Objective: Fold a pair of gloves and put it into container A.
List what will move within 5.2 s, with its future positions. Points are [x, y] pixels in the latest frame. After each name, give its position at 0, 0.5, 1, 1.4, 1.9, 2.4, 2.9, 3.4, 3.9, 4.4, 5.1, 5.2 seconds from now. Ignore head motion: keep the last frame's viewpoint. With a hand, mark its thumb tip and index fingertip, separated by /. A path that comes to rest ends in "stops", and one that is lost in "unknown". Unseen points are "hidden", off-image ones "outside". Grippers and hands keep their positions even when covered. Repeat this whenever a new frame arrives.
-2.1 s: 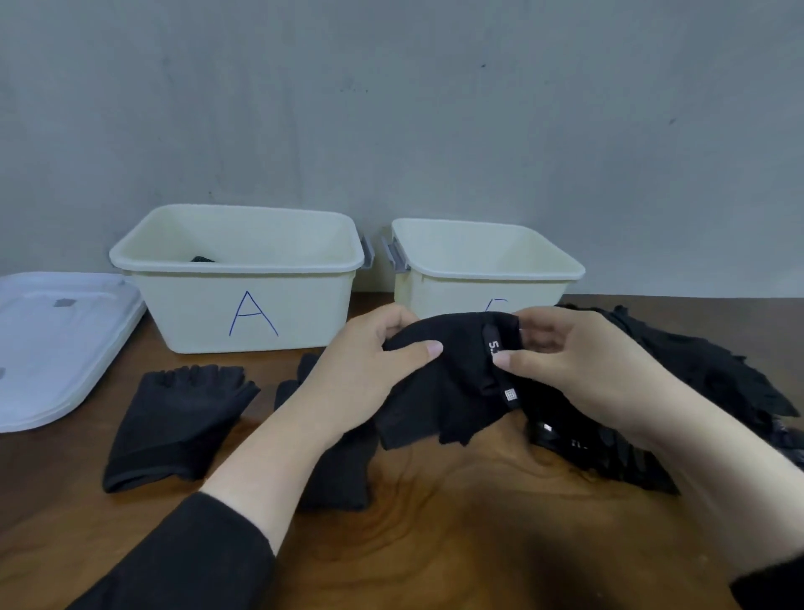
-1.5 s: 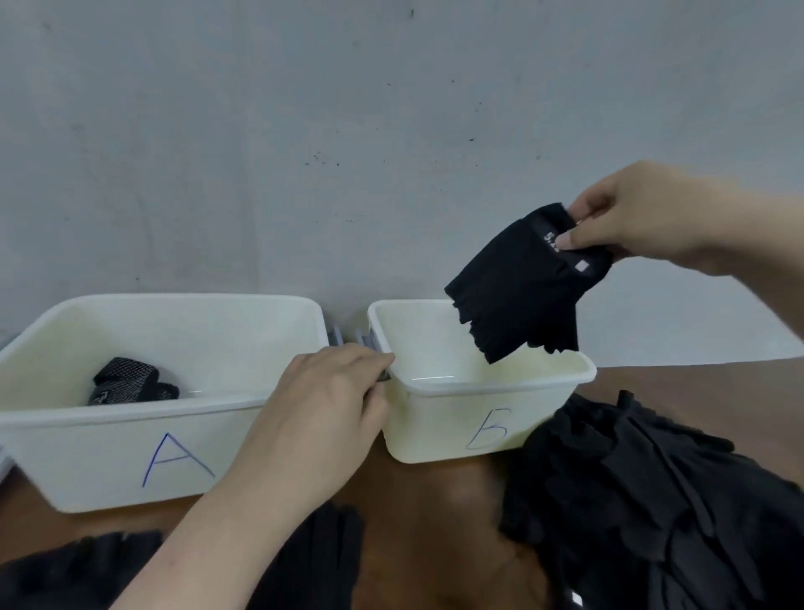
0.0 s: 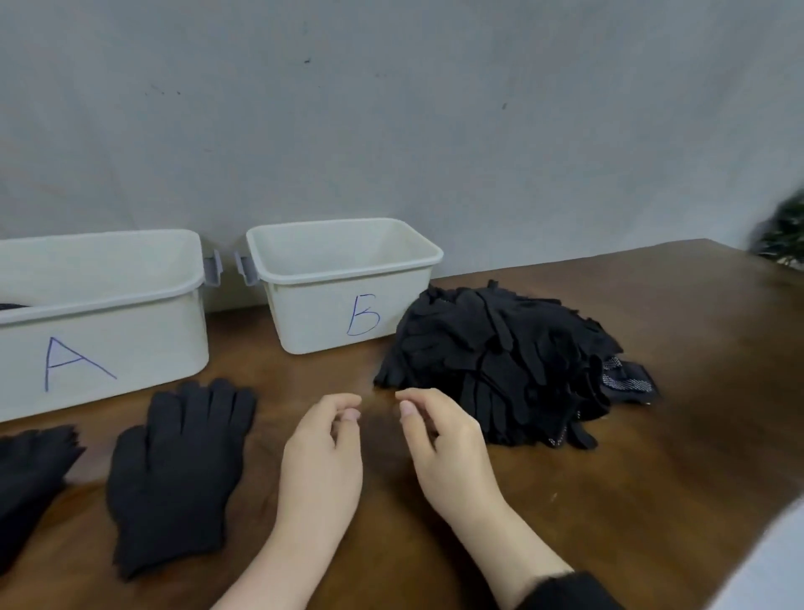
black glove with dotted palm: hidden hidden [479, 334] [475, 353] [414, 426] outside [238, 492] [209, 544] [188, 591] stops
black glove with dotted palm: [180, 475] [180, 475] [180, 475] [180, 475] [180, 475] [180, 475] [180, 475] [197, 458] [195, 449] [310, 402] [349, 312] [321, 294]
left hand: [349, 409]/[366, 398] [381, 438]/[389, 419] [373, 432]/[383, 412] [370, 430]/[379, 411] [366, 410]/[361, 368] [287, 386]/[297, 400] [317, 475]/[317, 429] [178, 552]/[183, 510] [146, 508]/[159, 513] [217, 444]/[262, 415] [223, 478]/[237, 450] [215, 474]/[231, 439]
right hand: [407, 404]/[395, 394] [459, 379]/[462, 367] [526, 300]/[516, 314] [492, 351]/[485, 342] [469, 301]/[435, 315] [316, 437]/[304, 408] [379, 404]/[336, 409] [286, 522]/[276, 527] [290, 510]/[281, 520] [295, 412]/[277, 403] [325, 258]/[311, 267] [322, 262]/[300, 265]

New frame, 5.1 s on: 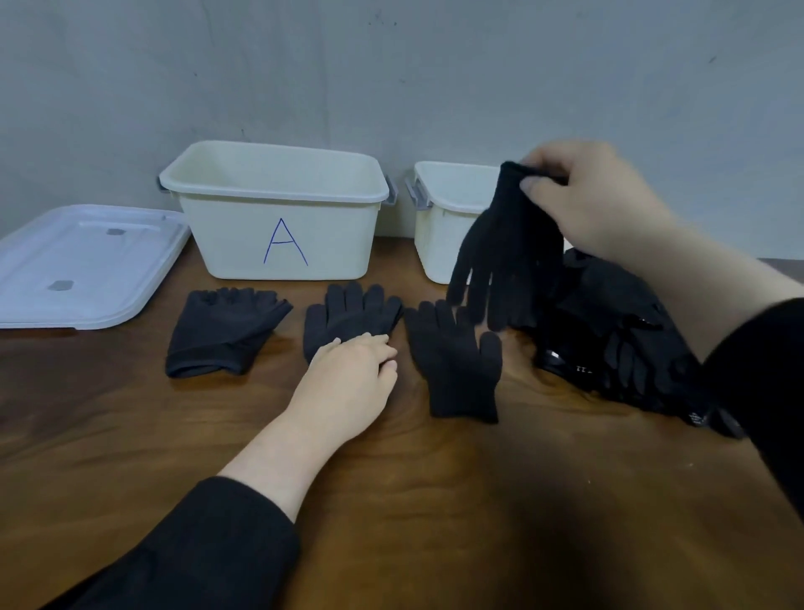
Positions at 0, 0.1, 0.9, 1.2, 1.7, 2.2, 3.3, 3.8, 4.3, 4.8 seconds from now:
black glove with dotted palm: [456, 361] [456, 361] hidden hidden hidden [474, 388] [460, 357] [450, 359] [464, 352] [450, 322]
black glove with dotted palm: [513, 245] [493, 222] [458, 358] [455, 358] [458, 357] [460, 353] [447, 338] [437, 335] [451, 341] [457, 340]
left hand: [391, 355]/[397, 341] [388, 349]/[396, 329] [442, 352]/[433, 328] [447, 369]/[434, 338] [458, 388]/[446, 351] [461, 408]/[456, 377] [434, 362]/[441, 326] [447, 386]/[449, 349] [440, 359]/[442, 354] [434, 328]/[445, 311]
right hand: [529, 179]/[515, 186] [532, 180]/[510, 180] [496, 356]/[492, 343] [483, 346]/[476, 330] [482, 351]/[481, 347] [483, 414]/[474, 398] [476, 370]/[479, 348] [469, 392]/[454, 359] [475, 374]/[468, 359] [472, 333]/[471, 332]

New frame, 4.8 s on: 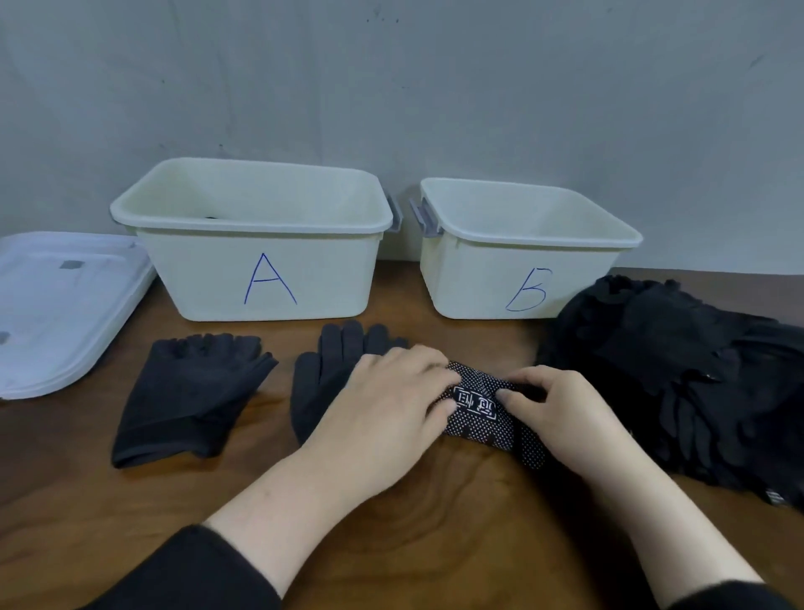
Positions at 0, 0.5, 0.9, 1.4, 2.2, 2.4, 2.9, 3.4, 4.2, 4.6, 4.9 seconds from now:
black glove with dotted palm: [482, 407] [494, 417] [476, 376] [443, 357] [426, 339] [425, 321] [405, 303] [403, 246] [233, 188] [211, 213] [216, 220]
black glove with dotted palm: [482, 407] [494, 417] [476, 376] [442, 357] [425, 339] [424, 320] [402, 302] [399, 243] [227, 184] [207, 211] [211, 218]
left hand: [454, 392]/[465, 366] [456, 415]/[471, 391] [385, 329]/[389, 323] [401, 311]/[422, 311] [386, 287]/[400, 296] [373, 272]/[380, 281] [369, 276]/[380, 278] [264, 218]/[283, 223] [122, 190]/[147, 179] stops
right hand: [496, 389]/[495, 388] [474, 408]/[458, 386] [484, 372]/[473, 362] [445, 329]/[422, 323] [433, 308]/[401, 296] [429, 289]/[402, 280] [412, 280]/[385, 273] [409, 217]/[386, 220] [237, 180]/[235, 180] [209, 217]/[222, 225] [218, 225]/[252, 206]

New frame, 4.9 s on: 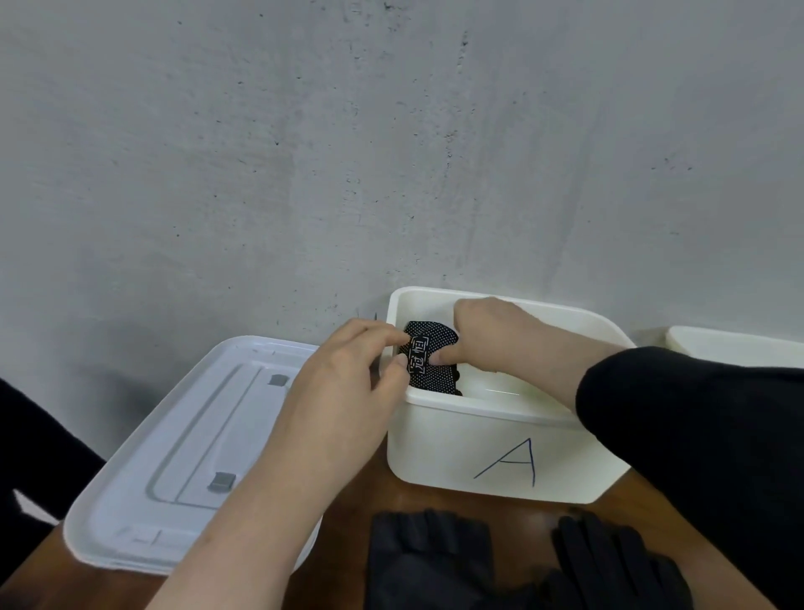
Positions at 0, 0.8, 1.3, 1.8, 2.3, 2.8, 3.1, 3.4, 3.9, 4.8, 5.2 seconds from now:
black glove with dotted palm: [612, 572] [612, 572] [612, 572] [612, 572] [612, 572] [612, 572] [612, 572] [612, 572] [612, 572] [563, 586] [601, 590]
left hand: [398, 355]/[411, 336] [398, 352]/[411, 334] [714, 542]/[701, 536] outside outside outside outside outside outside outside outside
right hand: [432, 361]/[469, 343] [433, 345]/[426, 328] outside outside outside outside outside outside outside outside outside

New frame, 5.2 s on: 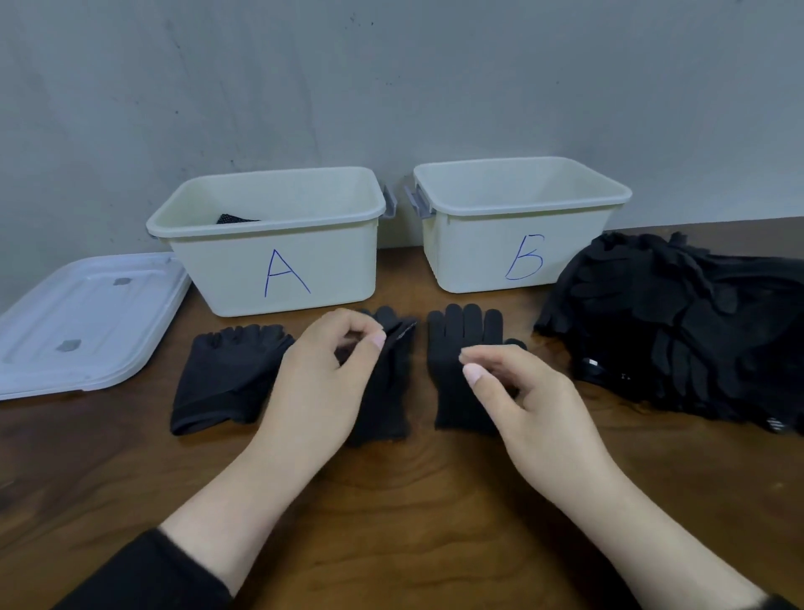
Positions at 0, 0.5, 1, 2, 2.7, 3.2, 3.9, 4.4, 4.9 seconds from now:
black glove with dotted palm: [465, 362] [465, 362] [465, 362] hidden hidden hidden hidden [476, 402] [475, 377]
black glove with dotted palm: [383, 352] [525, 297] [493, 215] [468, 362] [471, 371] [467, 375] [466, 373] [469, 359] [464, 351]
left hand: [375, 329]/[385, 334] [396, 344]/[413, 323] [385, 344]/[401, 332] [468, 414]/[467, 415] [463, 393]/[463, 391] [445, 365]/[437, 332] [452, 392]/[454, 373] [477, 440]/[472, 396] [462, 379]/[458, 373]
right hand: [474, 367]/[458, 352] [543, 262]/[520, 257] [525, 166]/[516, 170] [513, 384]/[506, 365] [511, 376]/[506, 358] [488, 343]/[480, 338] [485, 387]/[490, 386] [491, 413]/[489, 412] [493, 385]/[489, 363]

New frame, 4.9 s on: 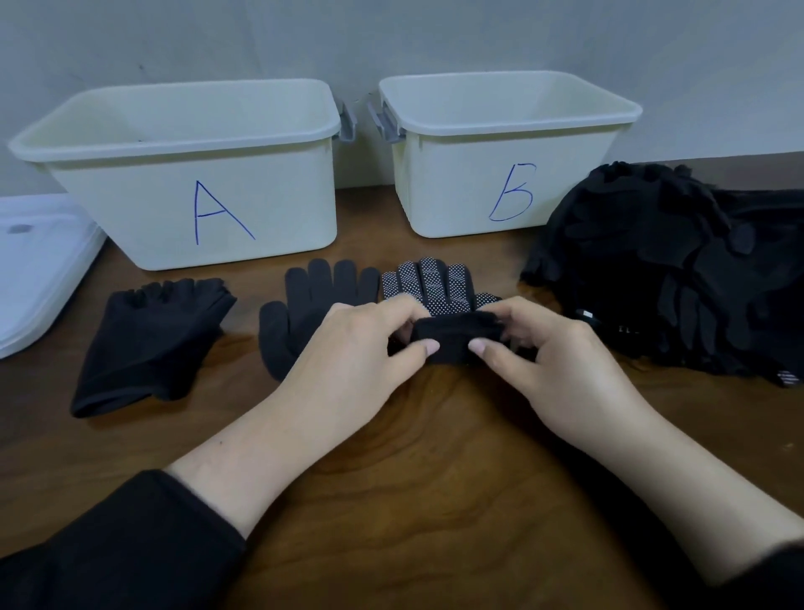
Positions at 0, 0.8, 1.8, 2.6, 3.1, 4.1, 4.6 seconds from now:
black glove with dotted palm: [452, 337] [442, 332] [439, 311] [446, 312] [428, 272] [389, 252] [342, 143]
black glove with dotted palm: [440, 306] [432, 305] [439, 311] [446, 312] [428, 272] [389, 251] [340, 142]
left hand: [437, 339]/[432, 332] [426, 343]/[432, 304] [386, 291]/[396, 268] [384, 292]/[395, 280] [338, 241]/[343, 234] [335, 189]/[365, 209] [168, 110]/[202, 121]
right hand: [473, 345]/[469, 319] [469, 364]/[450, 314] [455, 281]/[449, 287] [424, 315]/[408, 281] [413, 268]/[420, 261] [385, 210]/[360, 221] [340, 98]/[315, 120]

